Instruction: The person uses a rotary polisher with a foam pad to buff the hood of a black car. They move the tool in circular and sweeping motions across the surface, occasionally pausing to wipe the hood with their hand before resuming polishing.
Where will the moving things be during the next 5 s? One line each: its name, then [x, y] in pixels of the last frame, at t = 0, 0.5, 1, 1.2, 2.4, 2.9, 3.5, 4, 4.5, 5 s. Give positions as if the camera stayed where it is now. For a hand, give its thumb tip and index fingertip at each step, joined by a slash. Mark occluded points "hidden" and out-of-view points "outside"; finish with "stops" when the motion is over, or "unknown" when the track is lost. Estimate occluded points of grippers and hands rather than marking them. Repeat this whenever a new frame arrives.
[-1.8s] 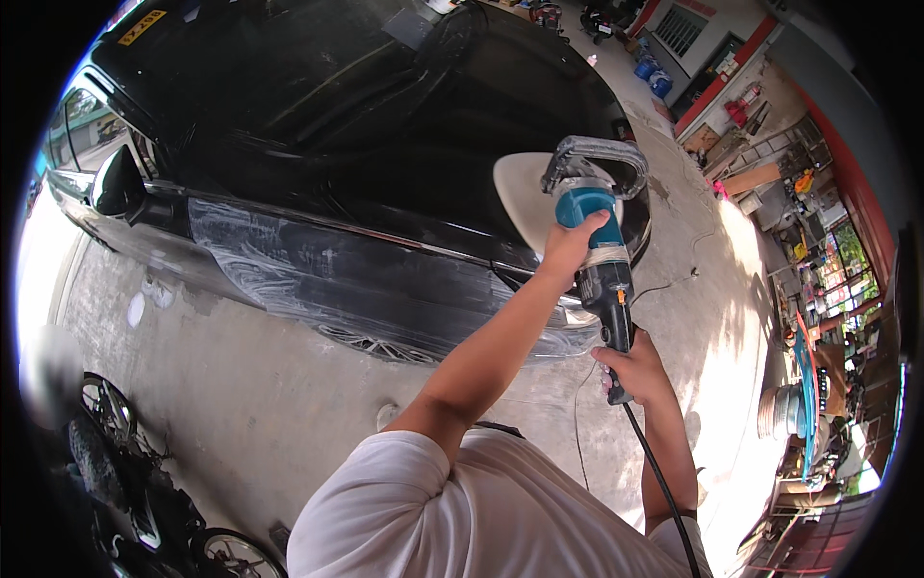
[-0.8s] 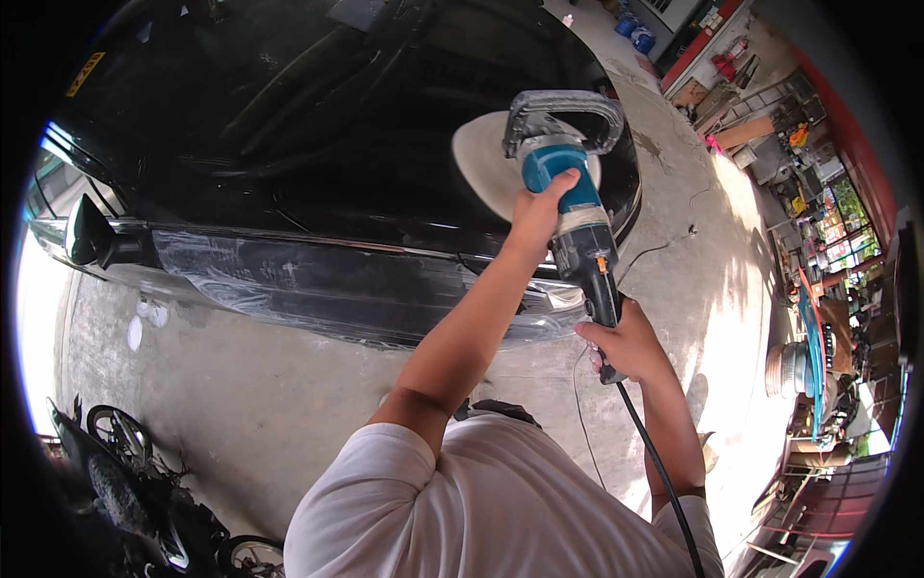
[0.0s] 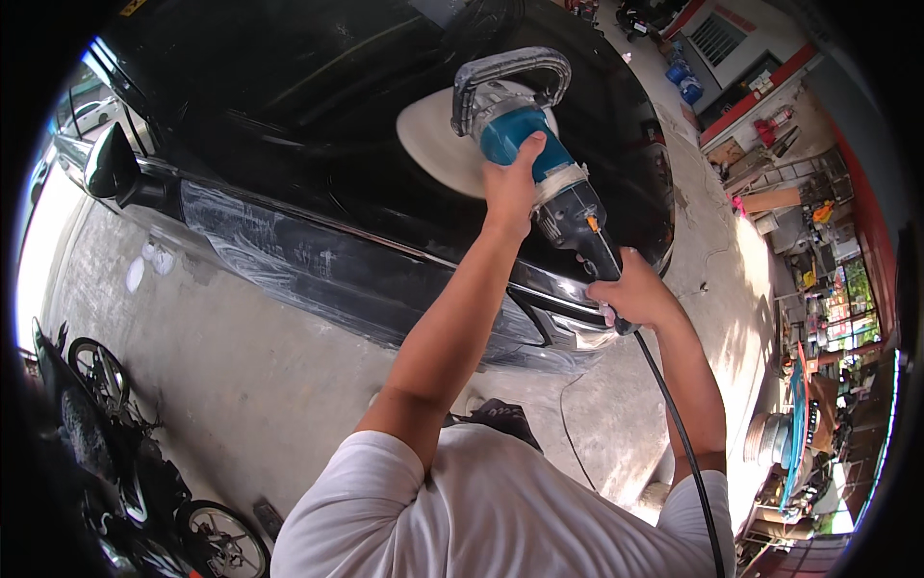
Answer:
teal rotary polisher with white foam pad: [521, 149] [596, 165] [454, 142] [515, 144] [566, 158] [549, 137] [603, 167] [532, 132] [671, 227] [709, 260]
left hand: [543, 138]/[541, 144] [615, 160]/[594, 163] [467, 128]/[461, 130] [530, 134]/[523, 134] [563, 152]/[565, 156] [549, 129]/[555, 136] [606, 160]/[602, 167] [520, 124]/[537, 136] [682, 228]/[671, 227] [715, 257]/[699, 260]
right hand: [595, 290]/[600, 278] [658, 286]/[652, 271] [579, 257]/[567, 231] [616, 263]/[609, 247] [624, 285]/[622, 266] [612, 260]/[615, 244] [636, 293]/[642, 282] [581, 262]/[587, 231] [677, 333]/[682, 314] [702, 340]/[704, 336]

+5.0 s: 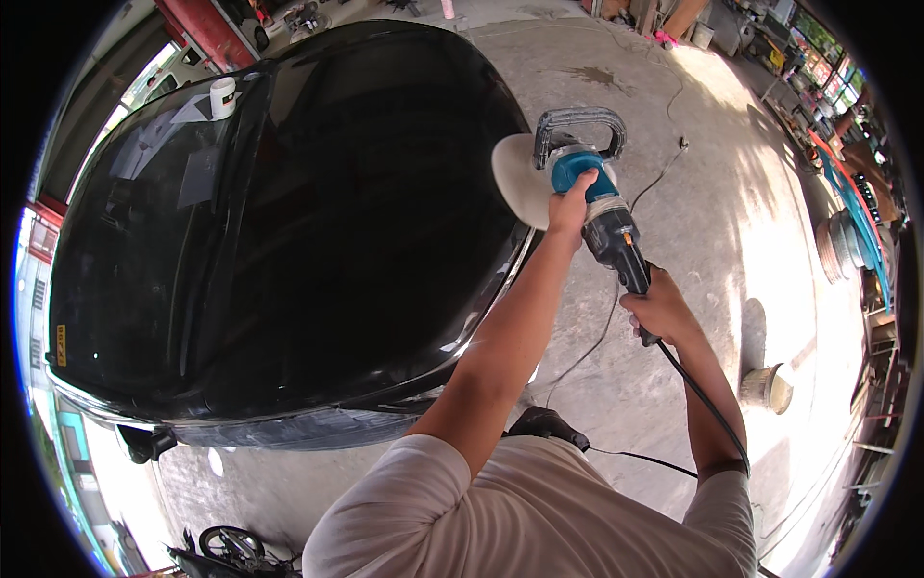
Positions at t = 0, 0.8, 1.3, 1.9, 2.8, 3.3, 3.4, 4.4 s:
teal rotary polisher with white foam pad: [582, 184] [285, 379] [520, 269] [583, 259] [396, 433] [508, 420] [483, 433] [328, 460]
left hand: [591, 171]/[587, 181] [271, 373]/[308, 349] [524, 264]/[518, 255] [613, 265]/[574, 258] [425, 458]/[410, 427] [493, 475]/[459, 435] [478, 475]/[453, 435] [295, 491]/[289, 491]
right hand: [625, 301]/[630, 289] [377, 494]/[392, 448] [597, 386]/[592, 364] [636, 371]/[636, 361] [508, 481]/[512, 463] [585, 475]/[564, 489] [545, 503]/[527, 510] [406, 519]/[414, 506]

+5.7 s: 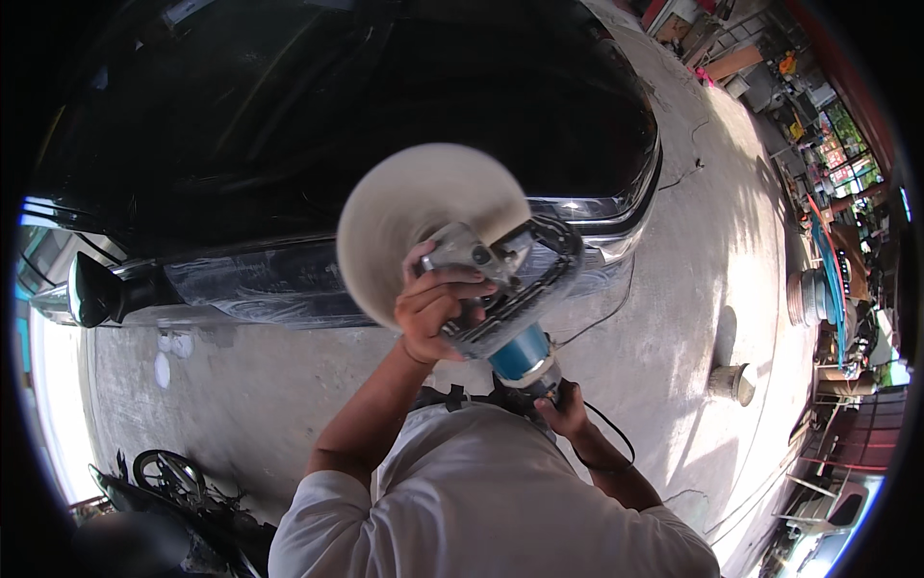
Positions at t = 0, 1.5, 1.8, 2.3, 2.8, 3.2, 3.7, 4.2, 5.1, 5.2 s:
teal rotary polisher with white foam pad: [485, 293] [607, 279] [616, 306] [486, 322] [665, 293] [609, 300] [665, 284] [693, 241] [690, 177] [692, 169]
left hand: [486, 305]/[450, 322] [612, 234]/[616, 219] [639, 281]/[645, 269] [487, 319]/[465, 314] [686, 291]/[669, 291] [647, 286]/[619, 294] [694, 276]/[679, 280] [711, 232]/[708, 226] [706, 164]/[702, 162] [705, 155]/[702, 153]
right hand: [530, 401]/[533, 385] [585, 399]/[588, 400] [579, 414]/[578, 414] [534, 411]/[539, 384] [689, 377]/[686, 367] [656, 361]/[651, 347] [700, 336]/[695, 324] [717, 304]/[715, 301] [710, 242]/[710, 242] [713, 231]/[714, 232]

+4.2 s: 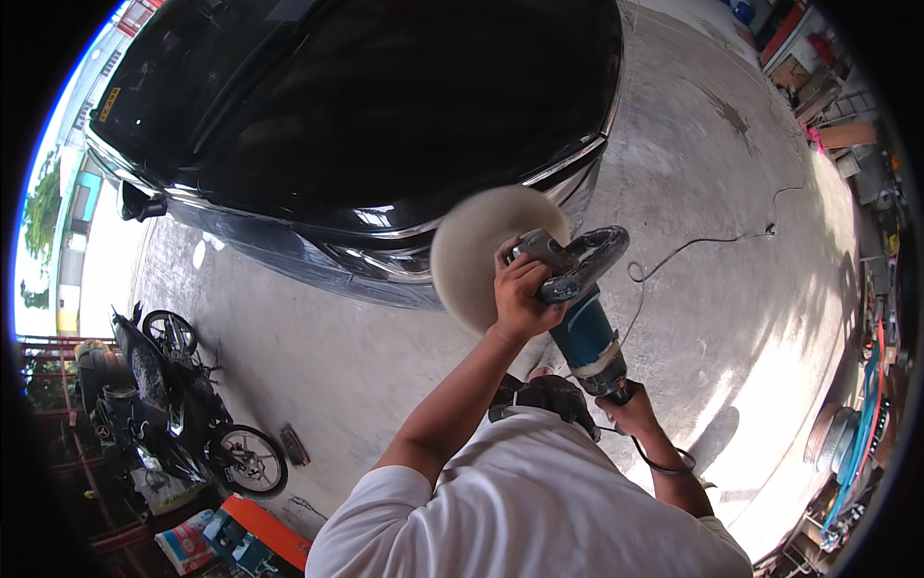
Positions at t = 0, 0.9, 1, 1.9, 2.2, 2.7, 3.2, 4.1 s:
teal rotary polisher with white foam pad: [560, 296] [635, 209] [648, 199] [569, 263] [649, 221] [529, 206] [596, 144] [285, 110]
left hand: [560, 292]/[554, 279] [647, 190]/[638, 185] [661, 179]/[654, 174] [573, 246]/[555, 248] [658, 202]/[657, 199] [510, 188]/[486, 190] [544, 121]/[538, 115] [240, 107]/[235, 110]
right hand: [596, 401]/[600, 396] [655, 315]/[659, 315] [668, 301]/[672, 304] [650, 307]/[638, 288] [694, 288]/[688, 277] [631, 272]/[611, 244] [704, 238]/[682, 208] [384, 119]/[390, 108]

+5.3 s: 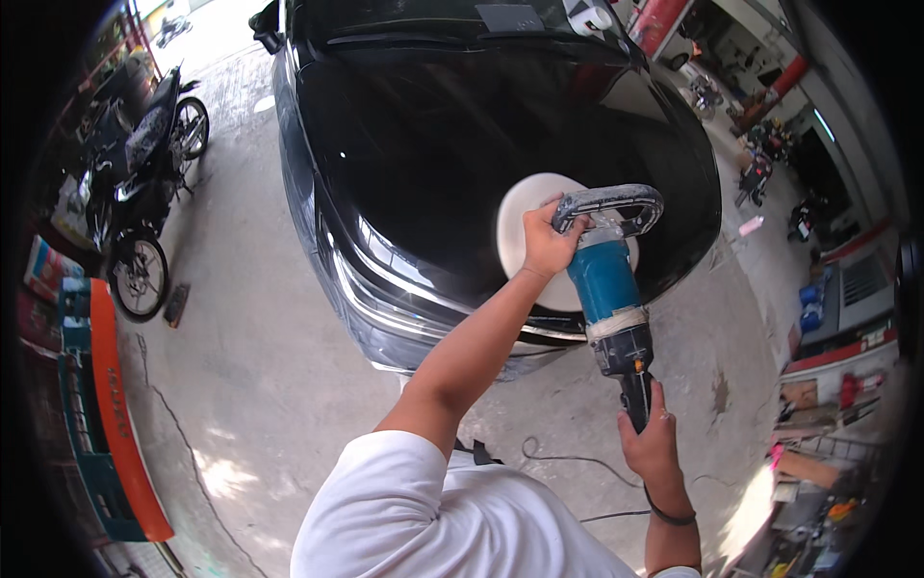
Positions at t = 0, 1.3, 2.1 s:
teal rotary polisher with white foam pad: [599, 272] [581, 247] [531, 108]
left hand: [581, 218]/[587, 217] [570, 209]/[567, 195] [523, 70]/[521, 68]
right hand: [624, 415]/[651, 377] [603, 380]/[625, 351] [566, 206]/[577, 189]

